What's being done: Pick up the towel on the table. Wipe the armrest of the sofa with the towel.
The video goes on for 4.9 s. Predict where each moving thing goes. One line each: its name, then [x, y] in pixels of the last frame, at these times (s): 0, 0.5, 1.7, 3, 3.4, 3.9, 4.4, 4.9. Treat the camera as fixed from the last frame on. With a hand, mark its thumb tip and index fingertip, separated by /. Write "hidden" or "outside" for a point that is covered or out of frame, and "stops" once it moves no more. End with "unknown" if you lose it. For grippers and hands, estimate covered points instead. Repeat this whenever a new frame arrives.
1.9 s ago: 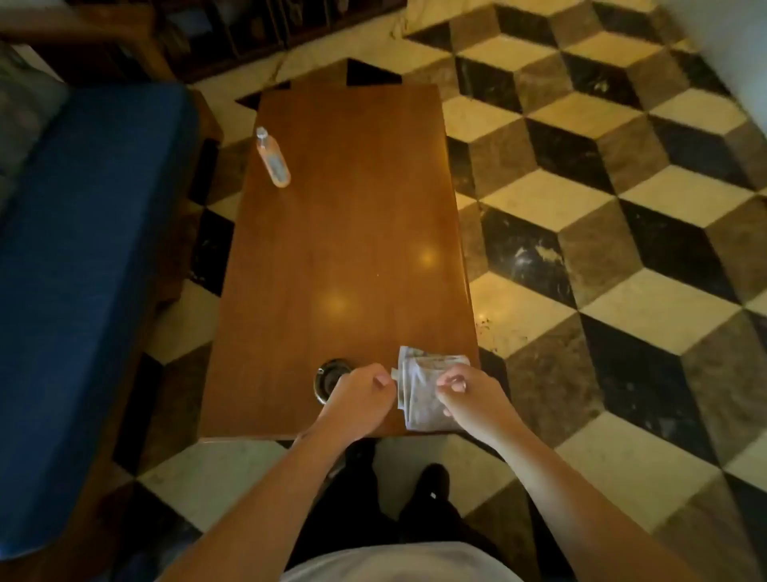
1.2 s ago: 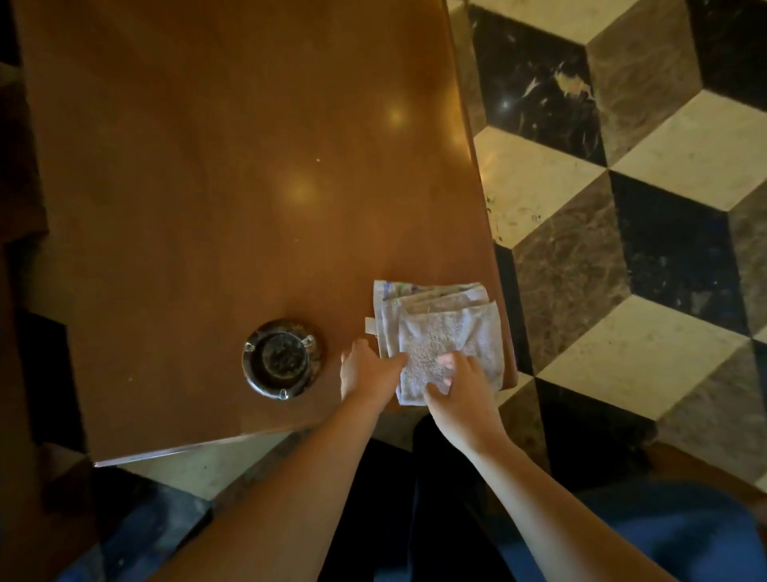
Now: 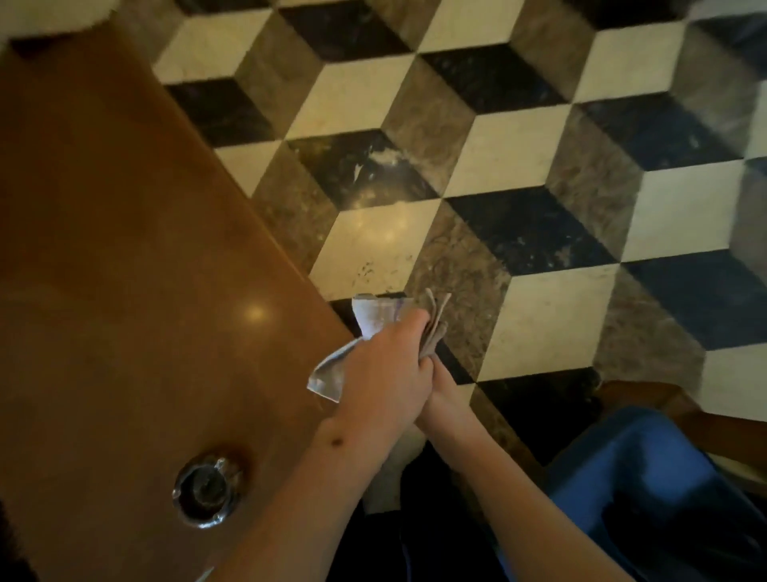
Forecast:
light grey folded towel: [381, 336] outside outside outside outside outside outside outside
left hand: [431, 342]/[433, 323] outside outside outside outside outside outside outside
right hand: [378, 375]/[384, 344] outside outside outside outside outside outside outside

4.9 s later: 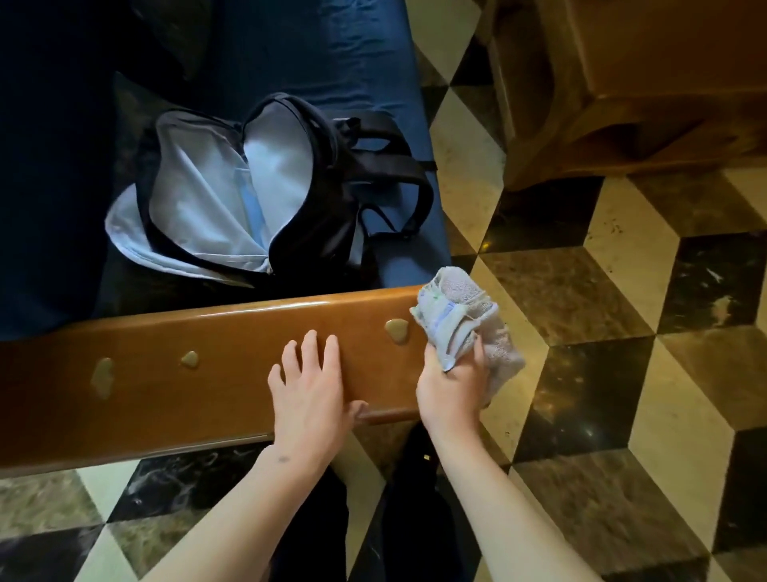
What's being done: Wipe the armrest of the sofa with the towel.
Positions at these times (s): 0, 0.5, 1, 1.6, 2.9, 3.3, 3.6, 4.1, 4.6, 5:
light grey folded towel: [465, 326] [384, 359] [420, 339] [386, 358] [423, 335] [419, 347] [340, 331] [274, 333] [245, 335] [188, 350]
left hand: [367, 395]/[331, 332] [344, 417]/[285, 362] [345, 418]/[285, 361] [344, 417]/[288, 362] [346, 418]/[286, 366] [317, 427]/[275, 379] [213, 442]/[190, 410] [186, 441]/[178, 414] [105, 423]/[55, 395] [115, 427]/[56, 393]
right hand: [432, 341]/[451, 320] [390, 415]/[366, 361] [364, 369]/[416, 317] [401, 405]/[372, 361] [416, 376]/[415, 324] [377, 372]/[414, 334] [313, 375]/[331, 343] [283, 336]/[272, 350] [216, 371]/[238, 352] [154, 388]/[174, 331]

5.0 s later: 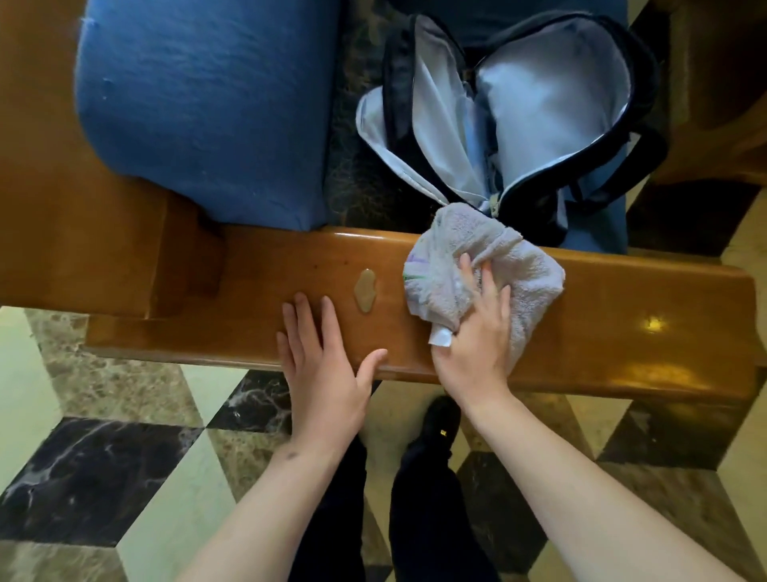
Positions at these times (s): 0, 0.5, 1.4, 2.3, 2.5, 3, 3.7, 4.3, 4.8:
light grey folded towel: [479, 278] [488, 332] [480, 330] [379, 254] [355, 273] [352, 332] [534, 290] [748, 328] [646, 323]
left hand: [381, 343]/[319, 295] [381, 345]/[320, 293] [380, 347]/[320, 297] [278, 341]/[271, 307] [238, 337]/[239, 311] [272, 327]/[258, 313] [339, 352]/[316, 332] [372, 369]/[341, 332] [462, 346]/[434, 299]
right hand: [436, 311]/[457, 256] [500, 383]/[471, 342] [481, 383]/[463, 337] [345, 281]/[365, 258] [316, 322]/[340, 257] [383, 385]/[339, 358] [534, 325]/[530, 293] [715, 351]/[763, 352] [590, 328]/[643, 308]

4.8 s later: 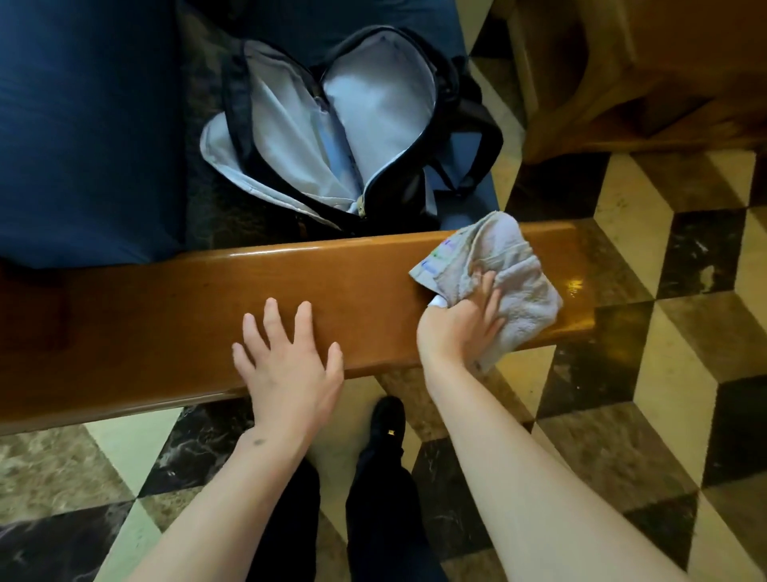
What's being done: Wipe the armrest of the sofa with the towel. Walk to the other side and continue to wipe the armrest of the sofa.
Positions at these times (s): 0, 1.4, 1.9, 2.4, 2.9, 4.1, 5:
light grey folded towel: [491, 282] [443, 283] [515, 287] [382, 318] outside hidden hidden
left hand: [335, 339]/[303, 302] [378, 360]/[357, 300] [426, 370]/[400, 316] [366, 379]/[327, 292] unknown
right hand: [450, 297]/[488, 270] [455, 314]/[446, 293] [512, 332]/[515, 291] [381, 338]/[379, 321] unknown

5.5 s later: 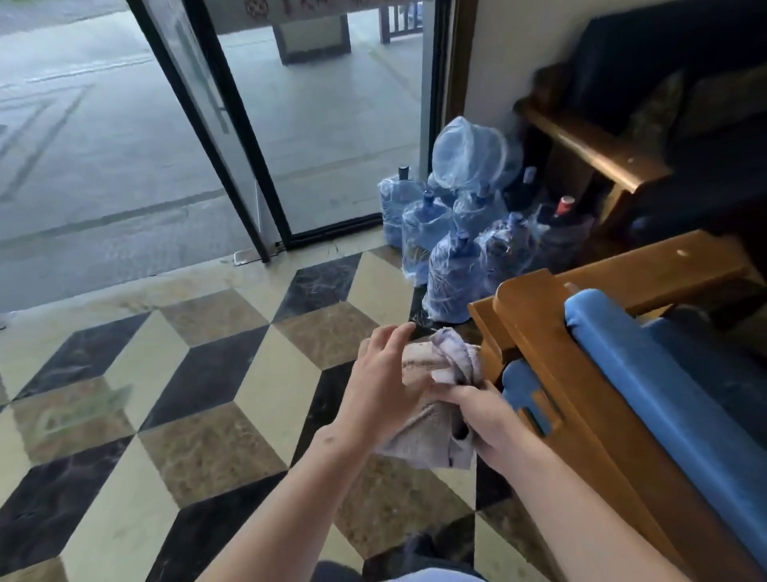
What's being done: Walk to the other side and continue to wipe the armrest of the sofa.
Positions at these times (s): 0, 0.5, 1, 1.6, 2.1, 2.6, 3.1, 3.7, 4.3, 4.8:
light grey folded towel: [434, 396] [448, 251] [486, 206] [579, 211] [601, 263] [589, 259] [578, 282] [588, 285] [612, 277] [563, 296]
left hand: [429, 372]/[413, 324] [436, 245]/[438, 228] [471, 194]/[481, 200] [555, 199]/[571, 203] [604, 230]/[606, 241] [638, 232]/[636, 248] [606, 267]/[632, 285] [631, 271]/[644, 281] [659, 258]/[663, 268] [620, 263]/[641, 273]
right hand: [425, 388]/[423, 372] [442, 247]/[436, 243] [482, 202]/[478, 196] [581, 206]/[582, 212] [605, 259]/[607, 265] [585, 252]/[593, 265] [571, 263]/[573, 279] [602, 276]/[594, 295] [588, 264]/[613, 269] [557, 282]/[566, 300]

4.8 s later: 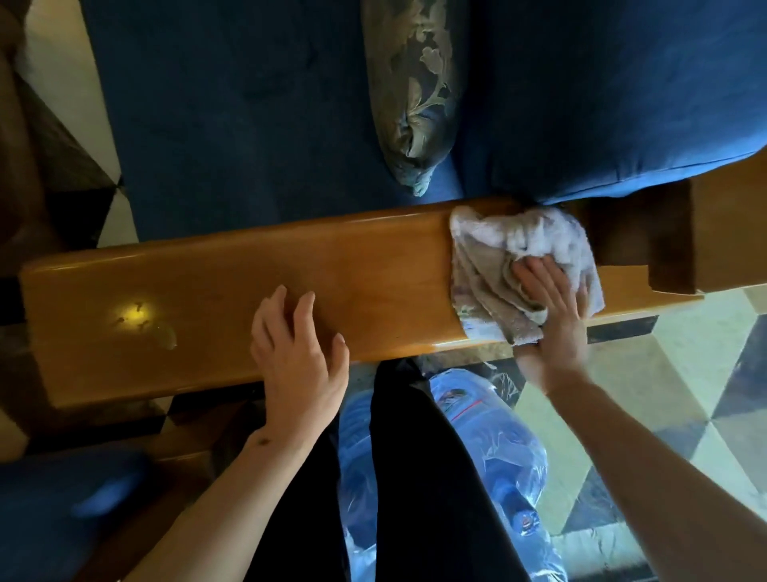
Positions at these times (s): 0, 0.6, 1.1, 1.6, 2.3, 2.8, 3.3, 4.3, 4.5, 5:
light grey folded towel: [521, 274] [473, 284] [409, 316] [493, 275] [265, 272] [50, 296] [77, 365] [301, 304] [370, 279] [500, 273]
left hand: [337, 340]/[307, 301] [338, 339]/[316, 299] [314, 354]/[303, 302] [329, 348]/[314, 303] [120, 386]/[68, 353] [68, 416]/[19, 385] [23, 405]/[43, 365] [293, 320]/[251, 279] [315, 300]/[279, 263] [298, 307]/[274, 276]
right hand: [508, 317]/[519, 264] [415, 338]/[470, 282] [450, 356]/[405, 323] [444, 318]/[485, 272] [241, 314]/[266, 265] [99, 294]/[93, 300] [115, 337]/[122, 337] [342, 320]/[321, 317] [406, 319]/[370, 298] [467, 338]/[499, 279]

